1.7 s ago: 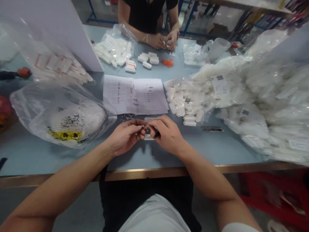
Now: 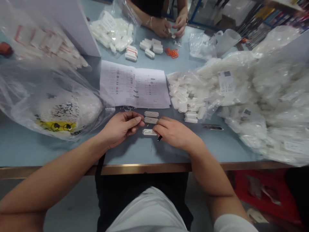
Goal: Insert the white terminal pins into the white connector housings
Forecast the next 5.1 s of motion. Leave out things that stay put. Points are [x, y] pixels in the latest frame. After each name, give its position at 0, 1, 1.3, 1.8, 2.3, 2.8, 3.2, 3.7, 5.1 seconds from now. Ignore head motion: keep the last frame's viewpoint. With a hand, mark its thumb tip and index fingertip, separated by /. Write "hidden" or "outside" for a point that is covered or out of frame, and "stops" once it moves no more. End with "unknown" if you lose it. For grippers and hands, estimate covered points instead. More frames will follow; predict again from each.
left hand: [143, 119]/[142, 119] [149, 125]/[146, 128] [150, 127]/[148, 130] [147, 123]/[142, 129] [146, 123]/[142, 128] [147, 126]/[144, 129] [147, 125]/[144, 128] [147, 126]/[144, 128] [146, 135]/[144, 129]
right hand: [157, 131]/[157, 135] [155, 126]/[149, 127] [154, 129]/[150, 132] [163, 132]/[160, 135] [160, 133]/[160, 135] [159, 133]/[159, 136] [158, 133]/[158, 136] stops

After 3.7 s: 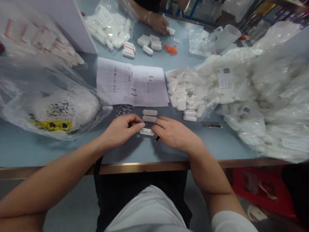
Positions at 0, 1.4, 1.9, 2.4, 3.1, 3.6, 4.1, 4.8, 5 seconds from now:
black tweezers: [157, 139] [155, 140] [158, 137] [159, 138] [153, 133] [153, 131] [154, 132] stops
left hand: [145, 124]/[142, 127] [144, 134]/[143, 127] [144, 134]/[142, 130] [145, 134]/[142, 126] [138, 118]/[142, 116] [137, 117]/[140, 115] [144, 118]/[140, 124] [145, 119]/[140, 127] [146, 121]/[139, 129]
right hand: [156, 132]/[157, 134] [154, 132]/[155, 135] [155, 133]/[153, 134] [155, 134]/[150, 134] [151, 125]/[143, 125] [151, 124]/[143, 122] [149, 125]/[143, 122] [147, 126]/[141, 125] [147, 127]/[140, 126]

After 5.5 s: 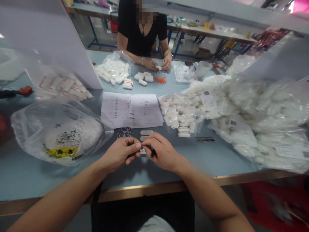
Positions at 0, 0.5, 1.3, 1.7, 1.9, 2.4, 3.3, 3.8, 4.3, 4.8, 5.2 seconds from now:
black tweezers: [153, 153] [160, 153] [155, 157] [159, 159] [158, 161] hidden hidden [161, 142] [161, 143] [160, 144] [158, 143]
left hand: [144, 144]/[139, 151] [142, 151]/[138, 145] [143, 156]/[140, 149] [143, 156]/[139, 149] [143, 156]/[139, 149] [143, 156]/[139, 149] [142, 153]/[138, 149] stops
right hand: [146, 149]/[142, 148] [157, 149]/[155, 151] [153, 151]/[154, 153] [156, 156]/[151, 153] [155, 158]/[151, 155] [152, 158]/[148, 152] [149, 159]/[143, 152] [163, 132]/[159, 140] [152, 145]/[154, 146] [151, 147]/[153, 148] [150, 146]/[153, 148]

